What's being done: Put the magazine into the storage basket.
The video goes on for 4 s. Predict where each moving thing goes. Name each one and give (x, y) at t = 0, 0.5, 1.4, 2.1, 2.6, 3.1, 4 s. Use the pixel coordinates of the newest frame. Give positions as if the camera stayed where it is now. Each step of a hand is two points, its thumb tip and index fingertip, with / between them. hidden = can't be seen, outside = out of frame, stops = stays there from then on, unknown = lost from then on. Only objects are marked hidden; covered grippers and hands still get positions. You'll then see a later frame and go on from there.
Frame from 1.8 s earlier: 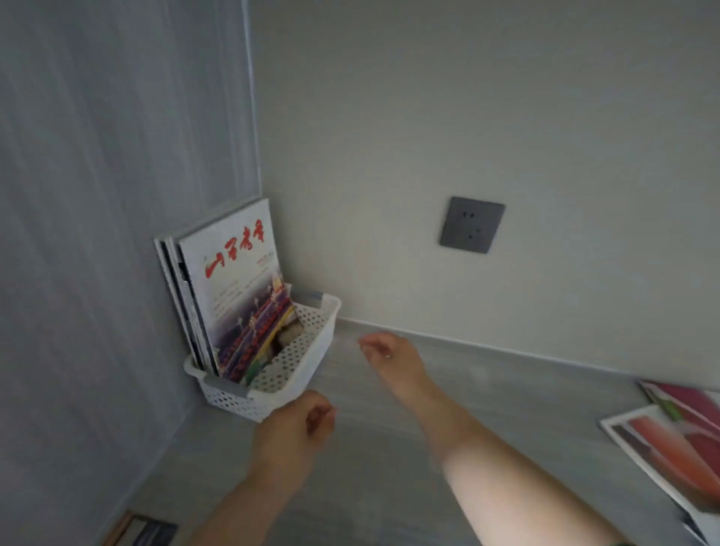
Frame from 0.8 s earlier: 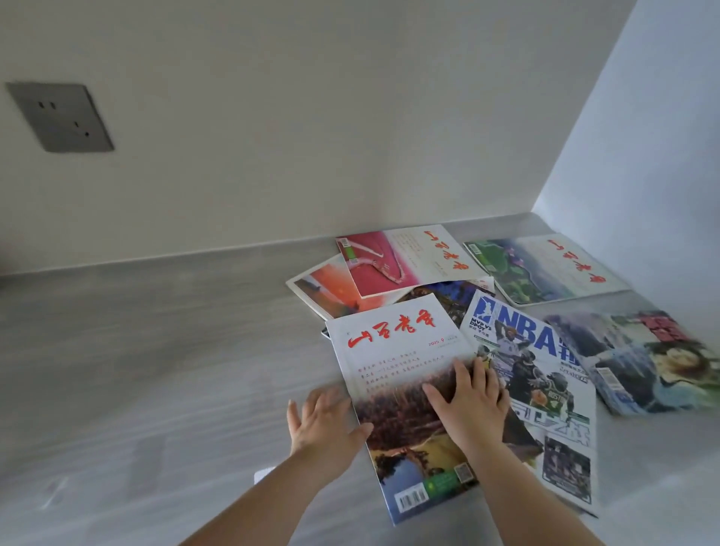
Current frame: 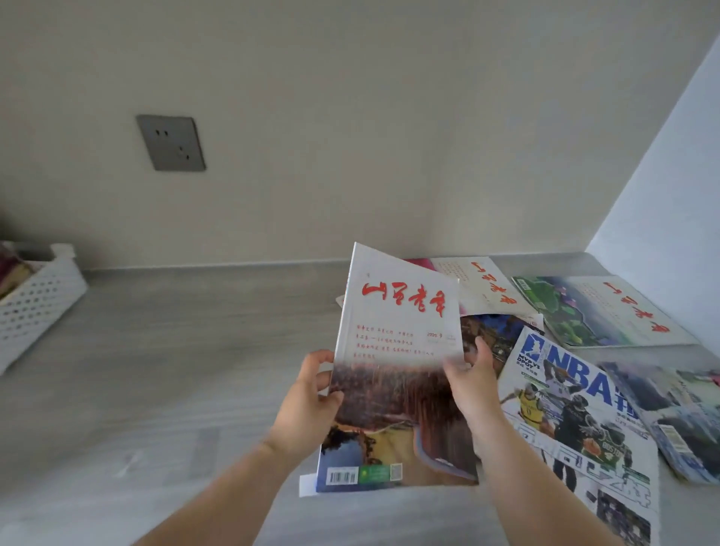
white magazine with brown landscape cover: (399, 375) (167, 342) outside outside outside outside outside
left hand: (335, 389)/(340, 360) (73, 367)/(57, 343) outside outside outside outside (334, 368)/(342, 365)
right hand: (442, 354)/(473, 333) (222, 299)/(210, 295) outside outside outside outside (461, 343)/(459, 338)

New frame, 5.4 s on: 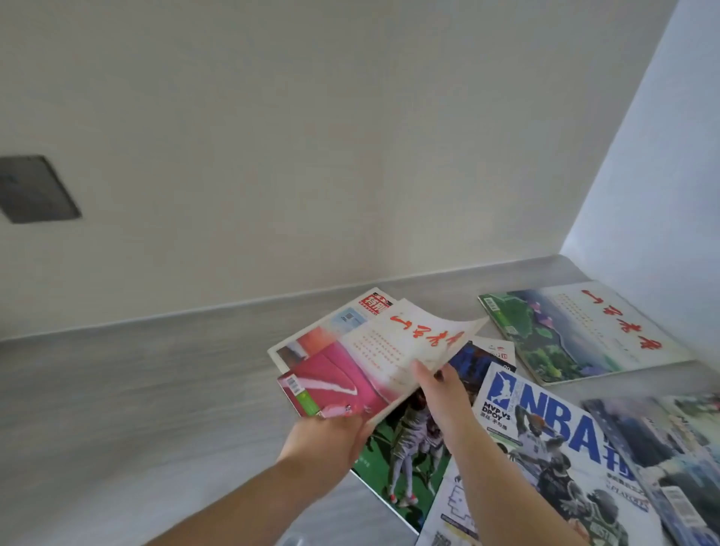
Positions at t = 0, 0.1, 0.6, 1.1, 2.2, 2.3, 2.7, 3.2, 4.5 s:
white and magenta magazine: (377, 362) (366, 374) (279, 364) outside outside outside outside outside hidden
left hand: (370, 414)/(353, 422) (368, 436)/(352, 441) (118, 363)/(105, 336) outside outside outside outside outside (275, 504)/(273, 523)
right hand: (412, 363)/(420, 355) (413, 382)/(412, 363) (316, 352)/(295, 336) outside outside outside outside outside (478, 473)/(476, 453)

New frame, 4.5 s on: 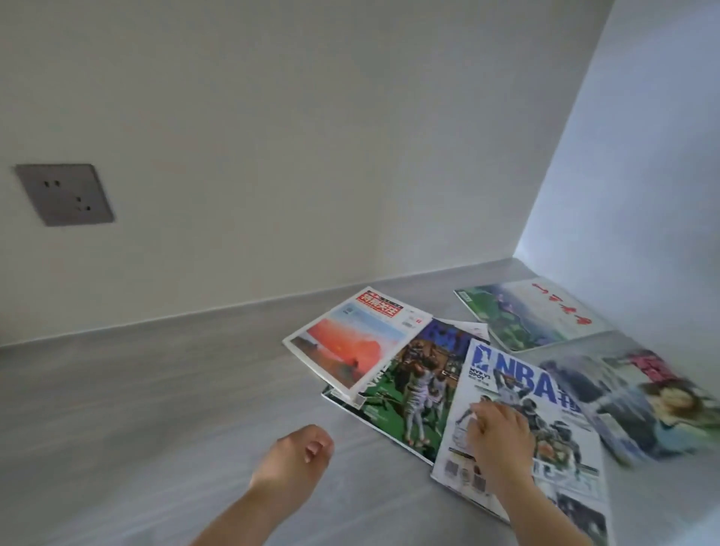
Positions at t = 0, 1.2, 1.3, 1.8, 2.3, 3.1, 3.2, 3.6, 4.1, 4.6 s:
white NBA magazine: (529, 439) (506, 434) (479, 428) (260, 411) outside outside outside outside outside outside
left hand: (325, 446)/(334, 451) (441, 419)/(445, 417) (414, 412)/(423, 413) (189, 414)/(195, 408) outside outside outside outside outside outside
right hand: (474, 412)/(470, 401) (511, 433)/(536, 410) (502, 418)/(530, 403) (345, 348)/(364, 343) (142, 353)/(134, 350) outside outside outside outside outside

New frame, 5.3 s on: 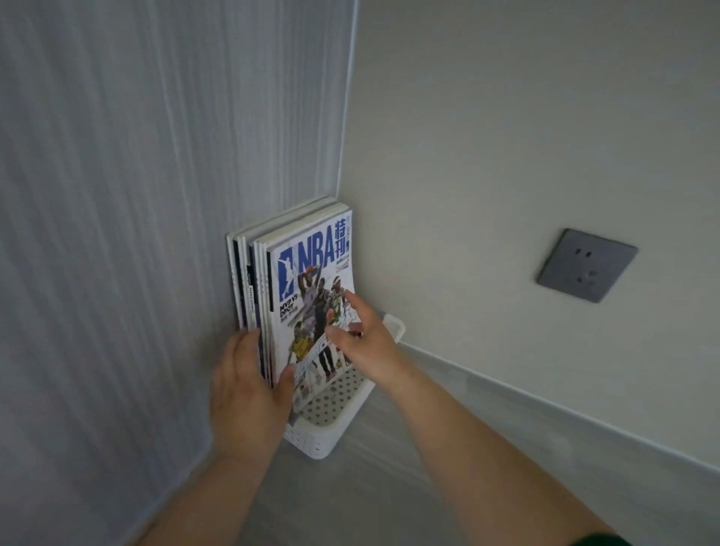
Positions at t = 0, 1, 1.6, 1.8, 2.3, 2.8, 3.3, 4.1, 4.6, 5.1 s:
white NBA magazine: (315, 310) hidden hidden hidden hidden hidden (311, 236) stops
magazine with red and blue cover: outside outside outside outside outside outside outside (382, 280) (330, 319) (313, 313)
left hand: (289, 373)/(257, 340) outside outside outside outside outside outside (305, 329)/(310, 310) (277, 370)/(274, 372) (283, 366)/(271, 375)
right hand: (324, 323)/(340, 287) outside outside outside outside outside outside (440, 279)/(433, 268) (383, 312)/(377, 305) (317, 319)/(328, 286)

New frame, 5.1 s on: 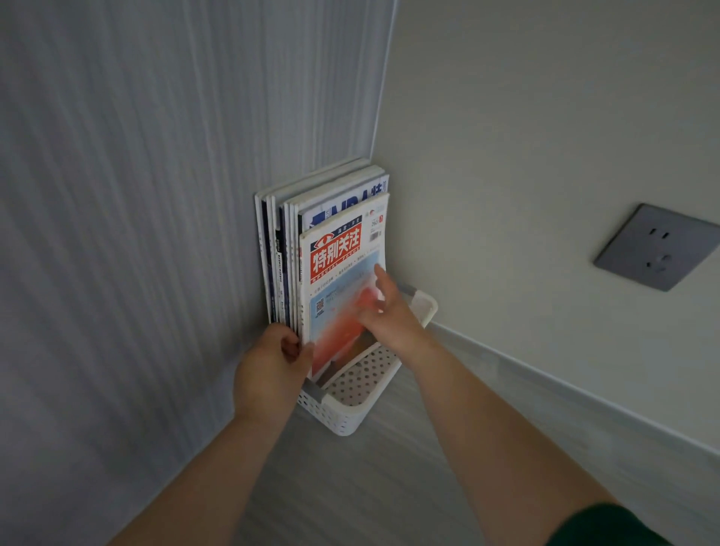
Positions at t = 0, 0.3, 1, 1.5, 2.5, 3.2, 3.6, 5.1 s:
dark green NBA magazine: outside outside outside outside outside outside (490, 344) (336, 280)
left hand: (310, 342)/(299, 351) (311, 344)/(303, 348) outside outside outside outside (353, 391)/(369, 382) (315, 333)/(303, 346)
right hand: (348, 293)/(360, 258) (321, 297)/(346, 259) outside outside outside outside (585, 349)/(580, 331) (339, 250)/(362, 238)

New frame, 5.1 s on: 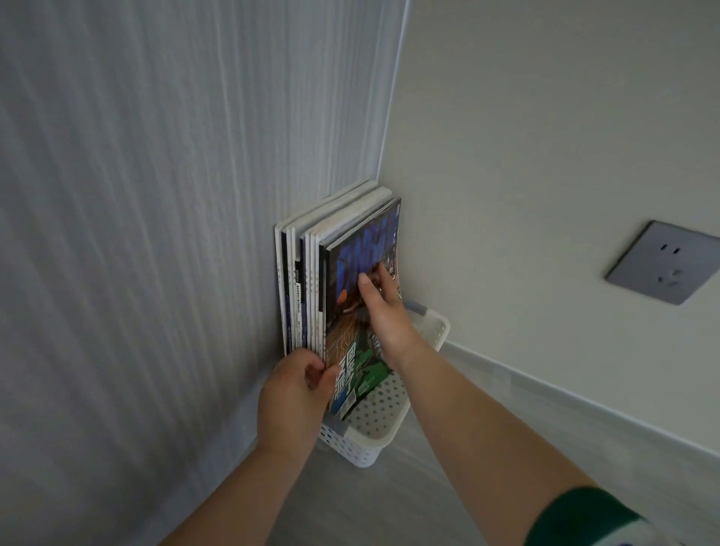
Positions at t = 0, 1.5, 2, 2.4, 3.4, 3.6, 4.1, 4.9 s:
dark green NBA magazine: (360, 310) hidden hidden hidden (395, 332) stops
magazine with peach field cover: outside outside outside outside (554, 391) (474, 314) (380, 288) (369, 317)
left hand: (336, 363)/(327, 379) outside outside outside (461, 408)/(455, 376) (394, 345)/(396, 344) (338, 353)/(334, 352) (340, 364)/(330, 374)
right hand: (355, 275)/(375, 260) outside outside outside (618, 433)/(615, 422) (534, 352)/(528, 342) (422, 306)/(413, 298) (352, 311)/(366, 294)

